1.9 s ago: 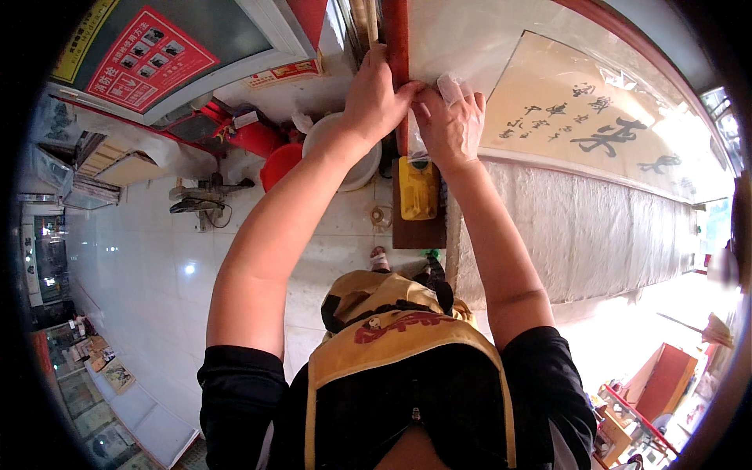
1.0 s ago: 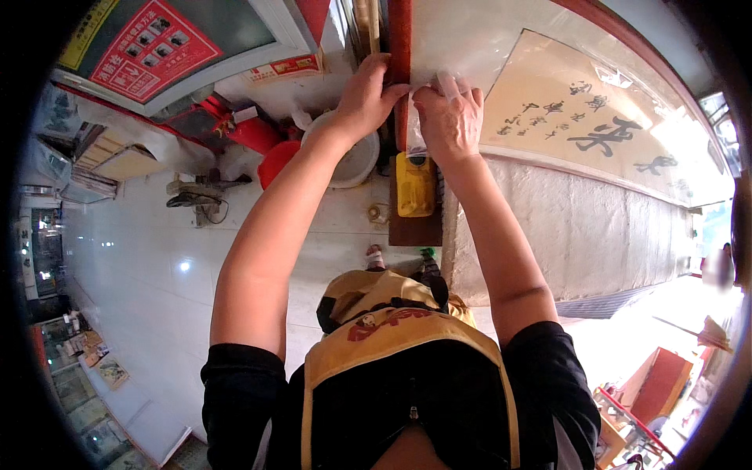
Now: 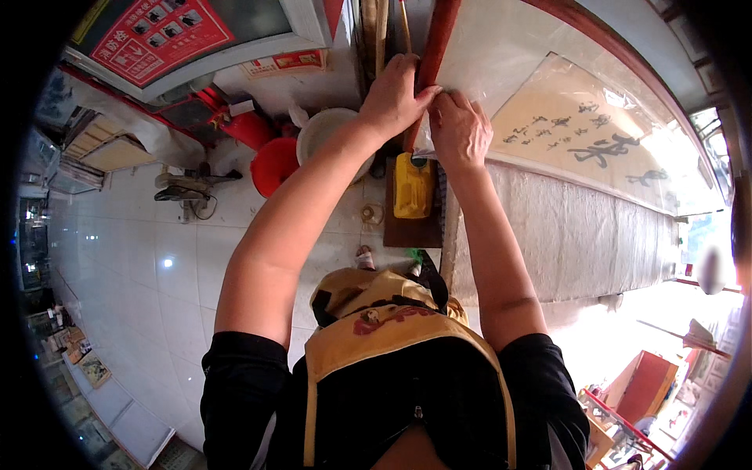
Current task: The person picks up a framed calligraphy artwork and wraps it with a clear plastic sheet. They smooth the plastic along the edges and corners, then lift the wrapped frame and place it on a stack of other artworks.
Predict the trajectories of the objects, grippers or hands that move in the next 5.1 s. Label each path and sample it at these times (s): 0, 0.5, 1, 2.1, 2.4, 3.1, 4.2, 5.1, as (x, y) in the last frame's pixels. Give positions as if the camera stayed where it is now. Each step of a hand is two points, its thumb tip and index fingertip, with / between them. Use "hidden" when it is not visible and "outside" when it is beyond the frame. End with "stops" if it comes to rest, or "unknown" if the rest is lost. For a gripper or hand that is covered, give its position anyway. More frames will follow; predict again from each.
clear plastic sheet: (456, 90) (466, 98) (463, 95) (453, 101) (455, 98) (453, 105) (453, 106) (450, 111)
right hand: (436, 111)/(436, 104) (435, 112)/(436, 108) (439, 117)/(438, 110) (431, 125)/(430, 117) (437, 123)/(432, 122) (428, 131)/(432, 117) (431, 137)/(429, 133) (413, 120)/(422, 119)

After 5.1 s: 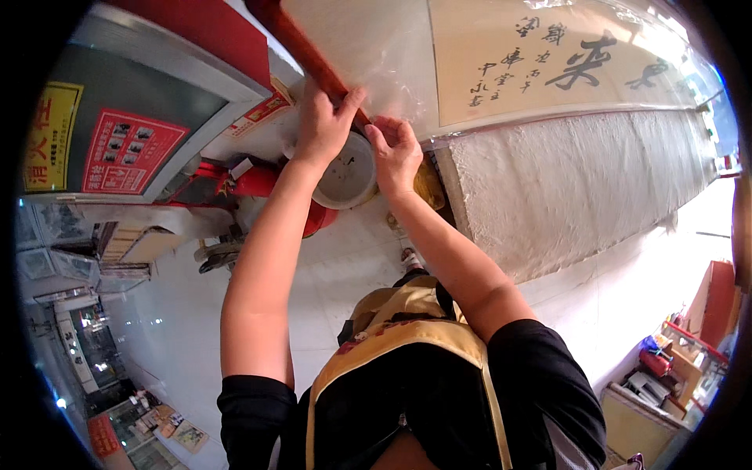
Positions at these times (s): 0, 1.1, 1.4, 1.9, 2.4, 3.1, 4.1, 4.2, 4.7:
red-framed calligraphy artwork: (576, 59) (506, 72) (517, 73) (599, 120) (526, 165) (492, 203) (481, 214) stops
clear plastic sheet: (402, 100) (413, 101) (416, 119) (423, 202) (402, 224) (422, 243) (424, 243) (423, 243) (415, 227)
left hand: (366, 90)/(343, 76) (375, 96)/(350, 73) (372, 108)/(351, 86) (382, 251)/(379, 204) (383, 241)/(386, 235) (413, 245)/(420, 244) (409, 273)/(415, 268) (407, 274)/(414, 266) (398, 269)/(418, 258)
right hand: (368, 127)/(379, 121) (370, 130)/(385, 130) (409, 165)/(412, 174) (486, 280)/(471, 267) (496, 321)/(485, 327) (446, 291)/(457, 287) (470, 289)/(472, 288) (476, 285)/(477, 281) (428, 279)/(431, 278)

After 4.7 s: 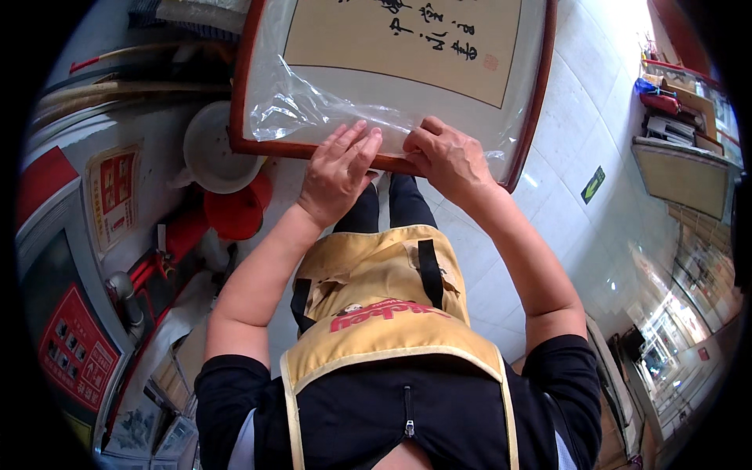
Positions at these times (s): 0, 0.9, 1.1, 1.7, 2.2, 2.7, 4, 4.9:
clear plastic sheet: (347, 112) (337, 110) (339, 109) (336, 112) (334, 110) (307, 106) stops
left hand: (372, 171)/(381, 140) (372, 161)/(387, 139) (369, 161)/(386, 141) (369, 160)/(386, 141) (370, 159)/(388, 141) (376, 154)/(400, 101) (392, 141)/(405, 52) (390, 141)/(404, 52)

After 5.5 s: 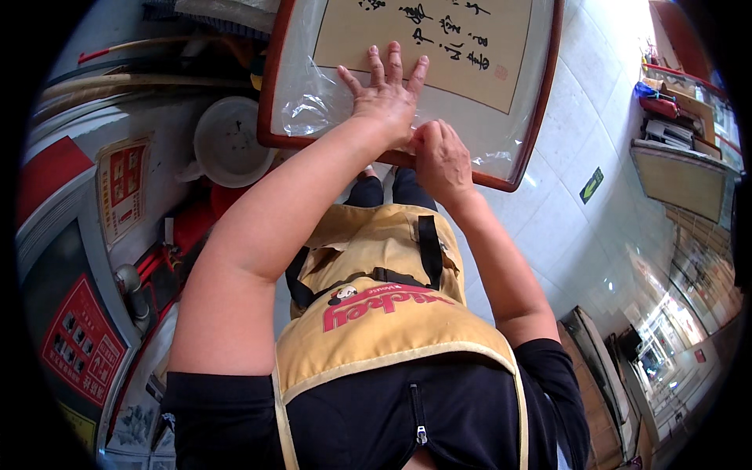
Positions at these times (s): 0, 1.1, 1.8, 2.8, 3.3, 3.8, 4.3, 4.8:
clear plastic sheet: (329, 106) (327, 104) (324, 103) (321, 104) (323, 105) (326, 105) (324, 105) (359, 113)
left hand: (409, 137)/(424, 59) (391, 135)/(422, 60) (391, 133)/(423, 60) (401, 130)/(410, 56) (401, 131)/(407, 56) (404, 132)/(410, 55) (403, 125)/(409, 54) (267, 156)/(254, 145)
right hand: (421, 143)/(425, 138) (414, 147)/(423, 145) (418, 118)/(422, 120) (419, 149)/(413, 144) (417, 142)/(419, 135) (419, 149)/(418, 142) (412, 168)/(417, 160) (405, 175)/(404, 154)

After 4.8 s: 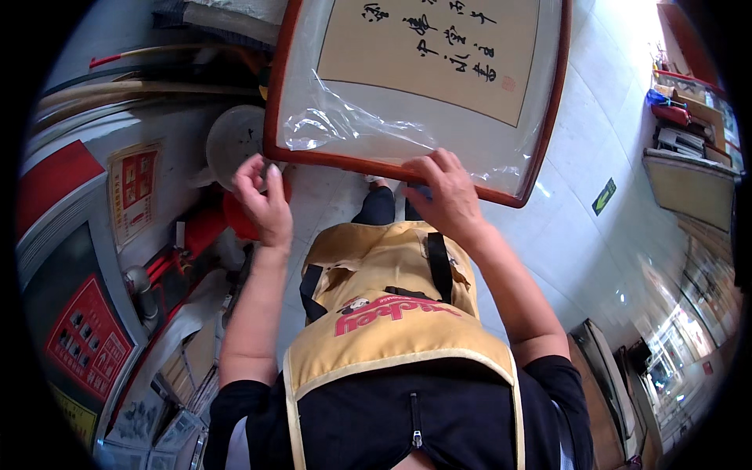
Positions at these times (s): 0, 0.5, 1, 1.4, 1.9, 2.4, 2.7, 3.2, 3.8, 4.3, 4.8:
red-framed calligraphy artwork: (425, 41) (424, 37) (437, 32) (444, 26) (448, 3) outside outside outside outside outside outside
clear plastic sheet: (364, 127) (364, 125) (380, 130) (384, 137) (409, 154) (423, 149) (421, 145) (418, 140) (418, 140) (418, 155) (427, 180)
left hand: (274, 169)/(262, 157) (310, 192)/(299, 182) (349, 170)/(342, 143) (277, 130)/(281, 119) (275, 144)/(279, 133) (303, 156)/(316, 161) (413, 201)/(410, 210) (486, 153)/(490, 126) (476, 165)/(476, 154) (336, 163)/(356, 154) (356, 203)/(324, 176)
right hand: (411, 189)/(410, 168) (433, 192)/(442, 172) (461, 181)/(473, 168) (477, 174)/(486, 160) (480, 186)/(489, 171) (521, 163)/(530, 162) (525, 136)/(536, 138) (514, 136)/(526, 126) (546, 153)/(554, 160) (527, 136)/(505, 141) (529, 149)/(499, 137)

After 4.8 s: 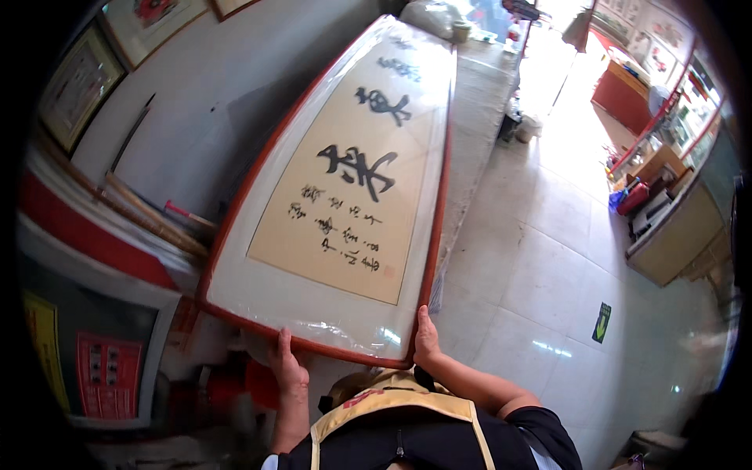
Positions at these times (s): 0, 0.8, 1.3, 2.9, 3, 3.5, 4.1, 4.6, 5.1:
red-framed calligraphy artwork: (353, 170) (350, 179) (355, 168) (396, 111) (403, 103) (392, 112) (388, 96) (419, 47) (424, 45)
clear plastic sheet: (329, 327) (283, 316) (254, 331) (254, 340) (260, 336) (370, 116) (378, 95) (414, 49) (423, 43)
left hand: (283, 332)/(274, 320) (274, 351)/(261, 337) (248, 363)/(230, 338) (200, 396)/(180, 391) (204, 392)/(177, 391) (378, 49)/(346, 62) (331, 55)/(304, 70) (406, 20)/outside (401, 22)/outside
right hand: (425, 305)/(408, 305) (367, 367)/(356, 343) (372, 307)/(371, 297) (393, 142)/(381, 126) (403, 141)/(392, 127) (527, 137)/(524, 137) (515, 117)/(511, 116) (481, 76)/(478, 76) (479, 46)/(475, 45)

